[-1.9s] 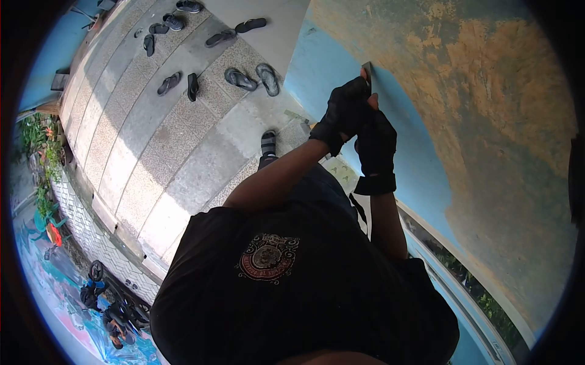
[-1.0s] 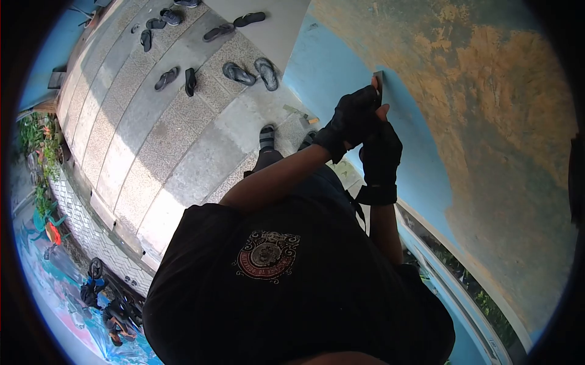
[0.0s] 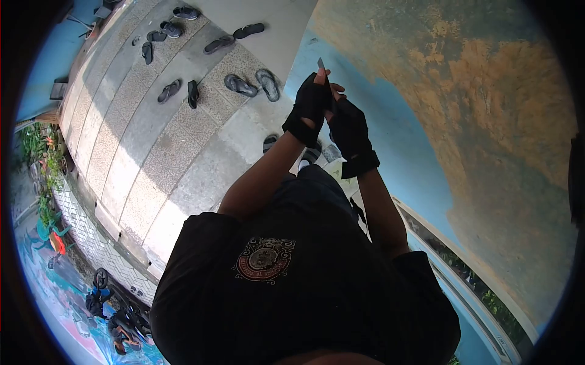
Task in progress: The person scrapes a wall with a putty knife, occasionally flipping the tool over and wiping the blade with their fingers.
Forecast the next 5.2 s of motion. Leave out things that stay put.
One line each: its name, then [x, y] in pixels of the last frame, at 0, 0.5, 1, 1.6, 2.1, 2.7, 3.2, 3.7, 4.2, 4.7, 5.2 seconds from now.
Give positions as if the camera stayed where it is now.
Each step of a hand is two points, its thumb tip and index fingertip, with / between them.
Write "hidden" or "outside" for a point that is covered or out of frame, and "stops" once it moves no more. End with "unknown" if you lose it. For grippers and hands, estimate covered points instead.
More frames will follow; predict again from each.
metal putty knife with black handle: [324, 75] [378, 102] [378, 99] [377, 99] [371, 93] [367, 90] [342, 76] [360, 113] [386, 117] [371, 121] [390, 115]
left hand: [321, 71]/[330, 71] [369, 88]/[379, 113] [367, 88]/[378, 112] [365, 85]/[375, 110] [361, 79]/[368, 103] [359, 76]/[364, 102] [362, 119]/[370, 129] [318, 107]/[332, 109] [325, 113]/[339, 116] [338, 117]/[350, 122] [379, 100]/[392, 120]
right hand: [331, 108]/[334, 88] [368, 138]/[375, 120] [371, 139]/[378, 119] [367, 136]/[374, 116] [357, 128]/[365, 107] [356, 123]/[363, 107] [338, 103]/[343, 82] [359, 141]/[366, 118] [377, 140]/[381, 125] [366, 137]/[377, 118] [380, 149]/[383, 134]

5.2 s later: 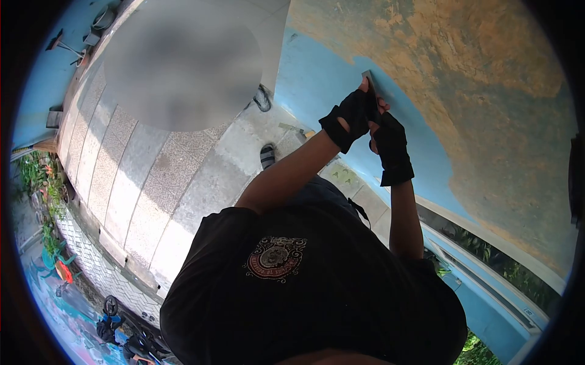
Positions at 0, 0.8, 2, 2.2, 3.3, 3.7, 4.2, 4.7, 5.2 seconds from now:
metal putty knife with black handle: [373, 90] [369, 88] [367, 89] [367, 88] stops
left hand: [361, 78]/[376, 95] [358, 75]/[370, 98] [355, 73]/[365, 99] [356, 76]/[365, 101] [353, 72]/[360, 95] [353, 72]/[362, 95] [351, 69]/[360, 91] [353, 73]/[364, 94] [353, 72]/[366, 93]
right hand: [369, 123]/[370, 110] [367, 122]/[370, 104] [358, 118]/[364, 105] [356, 121]/[363, 106] [352, 116]/[363, 101] [355, 118]/[362, 104] [352, 115]/[359, 101] [356, 118]/[363, 104] [357, 116]/[364, 104]

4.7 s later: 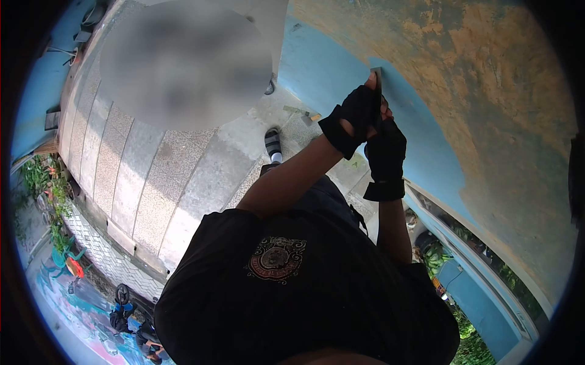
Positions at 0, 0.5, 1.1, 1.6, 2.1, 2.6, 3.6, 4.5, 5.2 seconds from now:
metal putty knife with black handle: [378, 89] [379, 89] [380, 90] [385, 95] [344, 87] [334, 89] [340, 136] [362, 66] [363, 64]
left hand: [367, 73]/[380, 99] [368, 73]/[381, 99] [369, 74]/[382, 102] [370, 77]/[385, 101] [321, 70]/[342, 80] [279, 78]/[289, 73] [320, 123]/[345, 131] [345, 50]/[363, 75] [343, 46]/[363, 78]
right hand: [369, 125]/[377, 108] [371, 124]/[378, 110] [373, 128]/[380, 112] [376, 131]/[384, 112] [346, 122]/[350, 98] [333, 120]/[335, 98] [328, 175]/[334, 150] [355, 109]/[360, 88] [351, 106]/[357, 90]

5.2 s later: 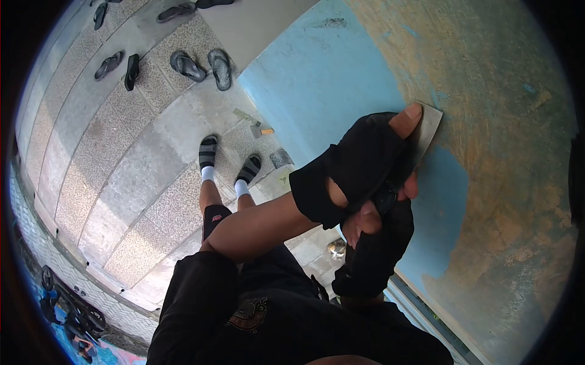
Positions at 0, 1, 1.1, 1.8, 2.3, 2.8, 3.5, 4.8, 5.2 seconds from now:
metal putty knife with black handle: [420, 146] [428, 149] [431, 156] [443, 151] [448, 149] [425, 171] [402, 131] [387, 84] [362, 42]
left hand: [412, 104]/[412, 171] [418, 110]/[422, 183] [420, 112]/[423, 185] [442, 115]/[437, 189] [442, 112]/[439, 187] [422, 137]/[417, 196] [392, 92]/[400, 144] [378, 42]/[385, 96] [347, 0]/[356, 52]
right hand: [367, 200]/[379, 170] [379, 213]/[392, 175] [380, 207]/[390, 170] [389, 216]/[415, 174] [395, 219]/[407, 182] [381, 223]/[390, 190] [355, 188]/[364, 161] [342, 148]/[357, 118] [325, 117]/[330, 99]

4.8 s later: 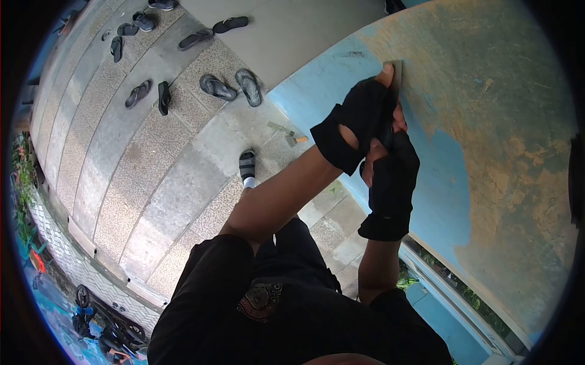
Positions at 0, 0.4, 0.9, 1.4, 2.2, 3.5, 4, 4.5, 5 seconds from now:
metal putty knife with black handle: [395, 94] [375, 69] [370, 61] [404, 71] [382, 126] [254, 122] [293, 73] [346, 105] [239, 69]
left hand: [385, 67]/[395, 102] [362, 42]/[373, 77] [357, 37]/[367, 77] [285, 68]/[308, 88] unknown
right hand: [373, 139]/[380, 119] [360, 121]/[361, 108] [349, 111]/[353, 94] [368, 108]/[390, 74] [378, 165]/[389, 134] [249, 166]/[263, 139] [272, 108]/[286, 91] [317, 98]/[313, 93] [207, 46]/[247, 81]

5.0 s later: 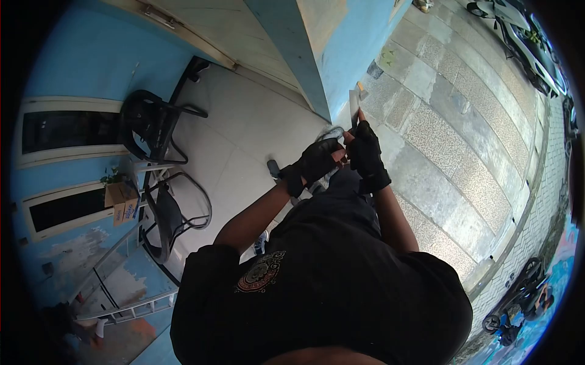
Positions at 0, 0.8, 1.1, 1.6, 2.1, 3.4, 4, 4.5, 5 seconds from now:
metal putty knife with black handle: [355, 114] [335, 83] [323, 78] [321, 74] [324, 69] [327, 64] stops
left hand: [343, 151]/[345, 153] [332, 75]/[338, 77] [320, 71]/[325, 74] [317, 64]/[333, 77] [318, 58]/[335, 77] [316, 57]/[337, 72] [317, 56]/[338, 71] [321, 53]/[340, 63] [319, 55]/[339, 66]
right hand: [345, 135]/[359, 109] [332, 102]/[337, 80] [323, 101]/[320, 105] [325, 94]/[322, 101] [331, 88]/[327, 98] [337, 85]/[334, 86] [339, 83]/[335, 84] stops

